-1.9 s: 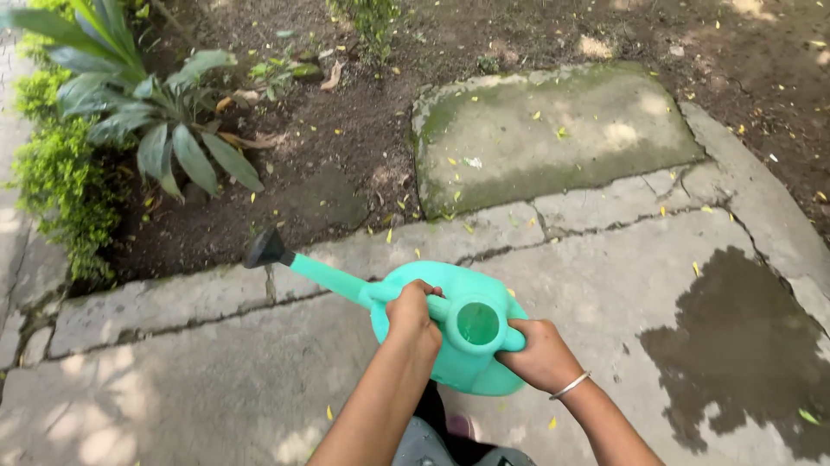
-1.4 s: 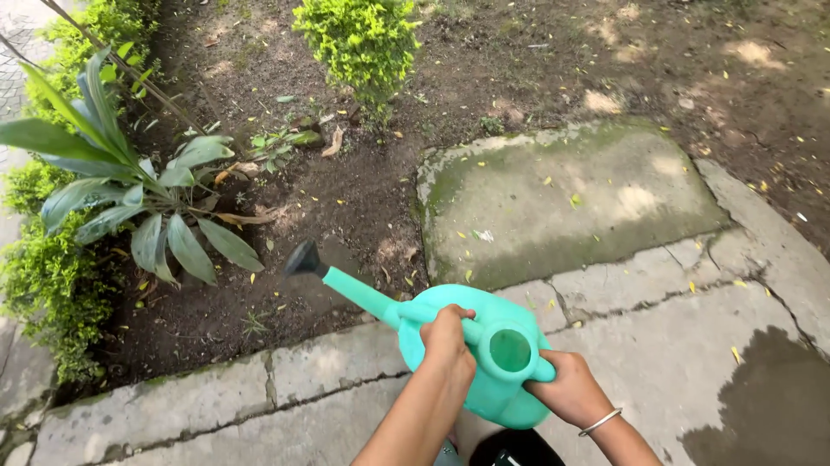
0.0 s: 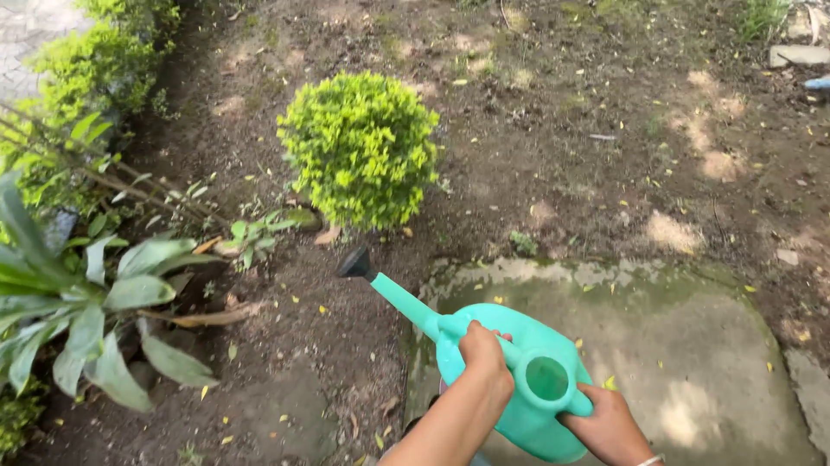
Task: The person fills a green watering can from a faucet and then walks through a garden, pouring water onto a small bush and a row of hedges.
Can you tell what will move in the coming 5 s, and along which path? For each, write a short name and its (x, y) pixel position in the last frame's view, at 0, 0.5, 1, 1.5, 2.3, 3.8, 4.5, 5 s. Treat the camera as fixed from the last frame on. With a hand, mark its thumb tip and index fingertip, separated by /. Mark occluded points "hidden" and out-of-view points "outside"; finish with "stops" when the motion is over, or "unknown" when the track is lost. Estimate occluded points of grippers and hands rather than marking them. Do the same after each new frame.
green watering can: (516, 375) (548, 260) (570, 212) (553, 200) (547, 212) (519, 192) (524, 178) (538, 171)
left hand: (473, 322)/(489, 326) (525, 206)/(525, 213) (538, 167)/(541, 174) (508, 157)/(520, 164) (504, 173)/(511, 177) (475, 152)/(482, 160) (483, 133)/(483, 153) (495, 129)/(500, 135)
right hand: (558, 411)/(560, 394) (585, 285)/(583, 278) (604, 230)/(606, 225) (587, 213)/(585, 209) (579, 231)/(577, 224) (549, 204)/(549, 200) (553, 190)/(556, 188) (569, 188)/(569, 188)

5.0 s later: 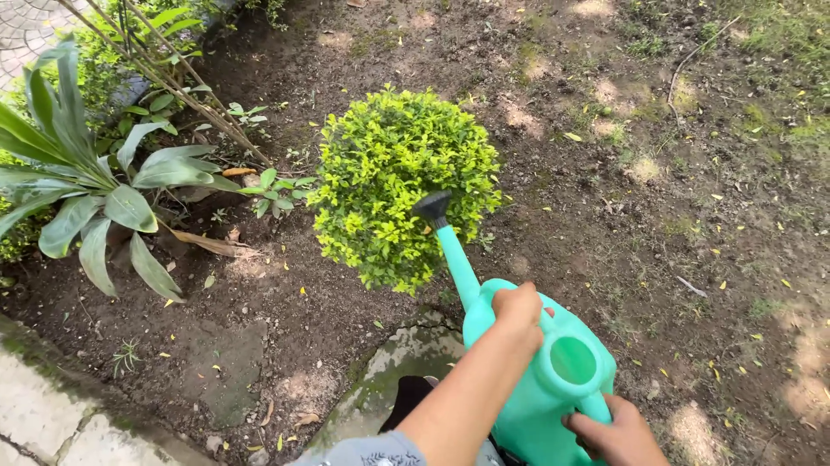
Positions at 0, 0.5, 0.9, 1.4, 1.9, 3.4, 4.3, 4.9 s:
green watering can: (547, 369) (570, 341) (587, 354) (638, 367) (609, 315) (613, 286) (591, 303) (576, 312)
left hand: (532, 286)/(534, 294) (547, 265)/(555, 276) (543, 270)/(544, 272) (599, 283)/(604, 286) (568, 233)/(575, 239) (568, 232)/(568, 232) (542, 244)/(546, 246) (528, 247)/(531, 250)
right hand: (567, 419)/(572, 410) (615, 428)/(615, 418) (641, 411)/(649, 421) (686, 414)/(691, 421) (648, 357)/(667, 373) (654, 329)/(655, 326) (628, 344)/(632, 340) (612, 354)/(615, 355)

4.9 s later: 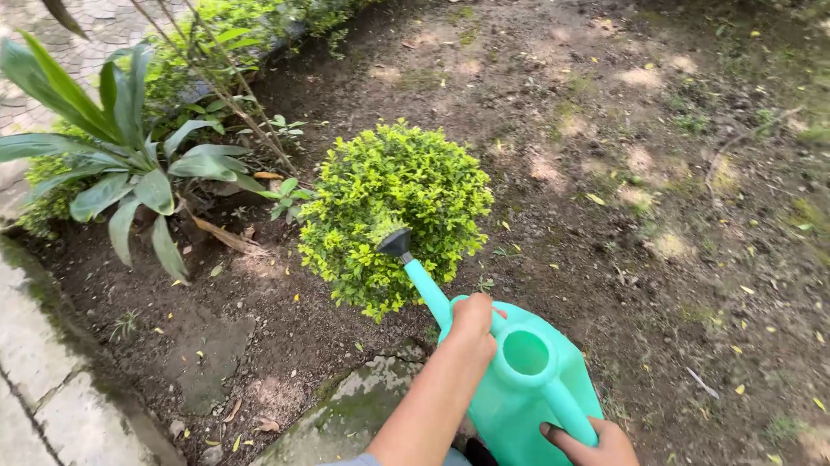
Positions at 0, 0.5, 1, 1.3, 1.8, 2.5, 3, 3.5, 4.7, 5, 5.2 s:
green watering can: (521, 375) (539, 389) (542, 379) (540, 396) (510, 404) (479, 452) (362, 418) (196, 410) outside outside outside
left hand: (486, 297)/(490, 301) (508, 318)/(510, 318) (518, 302)/(520, 304) (510, 321)/(512, 322) (477, 327)/(481, 329) (435, 376)/(441, 374) (306, 364)/(318, 363) (149, 358)/(163, 357) outside outside outside
right hand: (547, 429)/(554, 432) (565, 452)/(575, 451) (562, 443)/(569, 443) (568, 458)/(570, 457) (535, 465)/(545, 464) outside outside/(421, 456) (222, 447)/(248, 440) outside outside outside

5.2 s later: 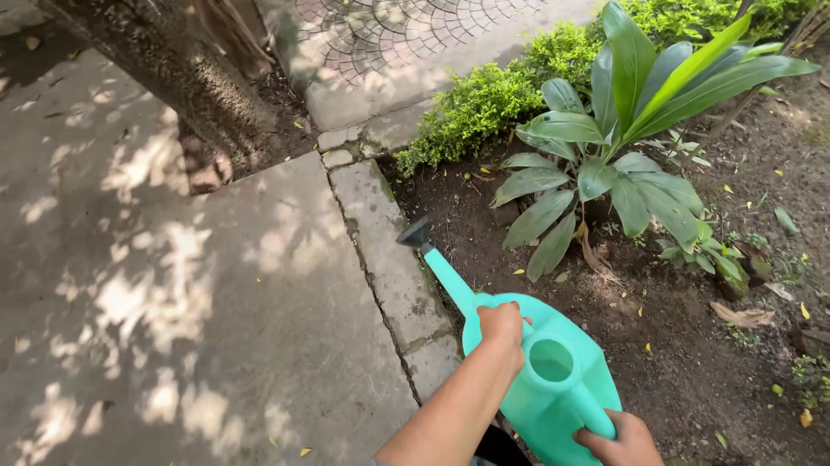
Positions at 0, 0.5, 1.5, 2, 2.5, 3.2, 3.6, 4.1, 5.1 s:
green watering can: (542, 373) (469, 277) (463, 201) (484, 242) (512, 231) (500, 224) (508, 159) (487, 198) (465, 177)
left hand: (514, 306)/(493, 307) (461, 214)/(442, 222) (487, 143)/(473, 140) (533, 202)/(525, 218) (580, 209)/(573, 226) (569, 168)/(569, 184) (565, 126)/(567, 133) (543, 163)/(541, 167) (508, 146)/(507, 155)
right hand: (580, 433)/(582, 426) (481, 313)/(491, 320) (442, 242)/(449, 257) unknown

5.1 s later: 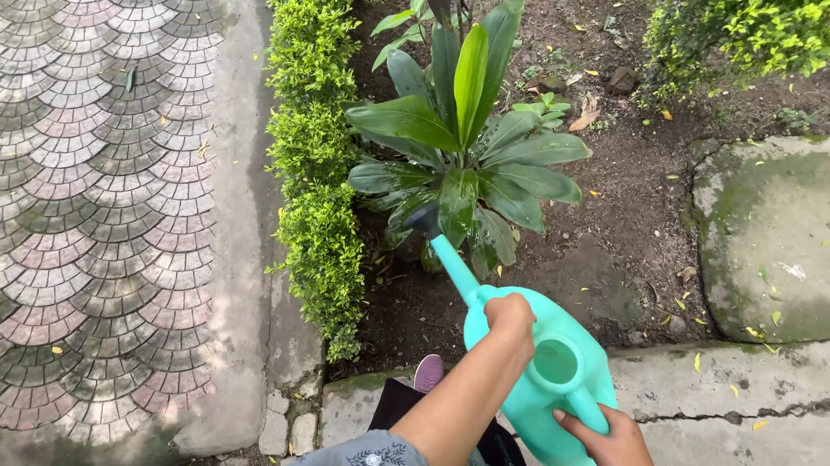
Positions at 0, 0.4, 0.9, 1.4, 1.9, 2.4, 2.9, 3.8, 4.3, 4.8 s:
green watering can: (542, 366) (516, 356) (508, 385) (460, 391) (414, 422) outside (325, 410) outside stops
left hand: (516, 301)/(521, 304) (494, 296)/(495, 301) (476, 330)/(481, 336) (424, 344)/(404, 341) (384, 363)/(387, 370) (370, 411)/(368, 402) (323, 359)/(311, 345) (269, 411)/(270, 384) (264, 415)/(265, 387) (253, 421)/(260, 386)
right hand: (558, 414)/(568, 421) (529, 405)/(537, 404) (527, 432)/(533, 419) (473, 429)/(481, 420) outside/(431, 463) outside (308, 444)/(335, 434) outside outside outside

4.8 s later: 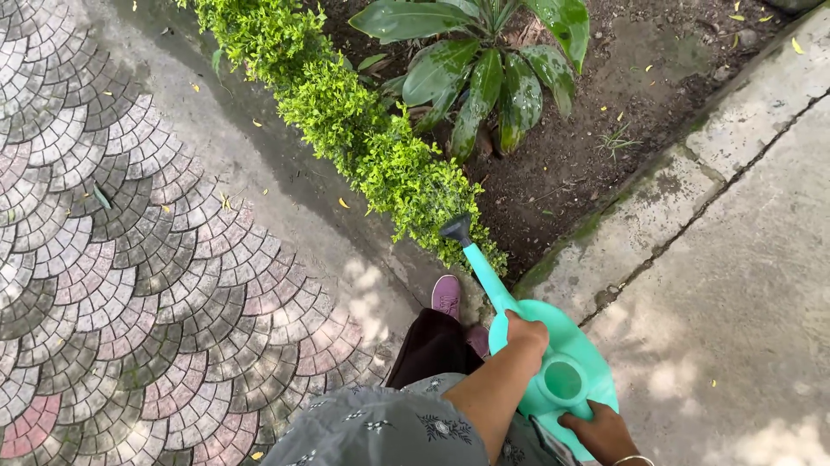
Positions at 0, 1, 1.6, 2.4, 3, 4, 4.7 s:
green watering can: (555, 373) (468, 275) (447, 243) (448, 231) (435, 216) (368, 119) (397, 172)
left hand: (535, 331)/(505, 309) (444, 236)/(417, 228) (424, 204)/(399, 199) (427, 177)/(404, 178) (412, 169)/(391, 168) (356, 80)/(345, 70) (379, 121)/(376, 106)
right hand: (564, 418)/(583, 410) (476, 308)/(491, 307) (457, 279)/(471, 278) (452, 249)/(468, 250) (443, 238)/(458, 238) (397, 200)/(409, 197) (415, 219)/(429, 226)

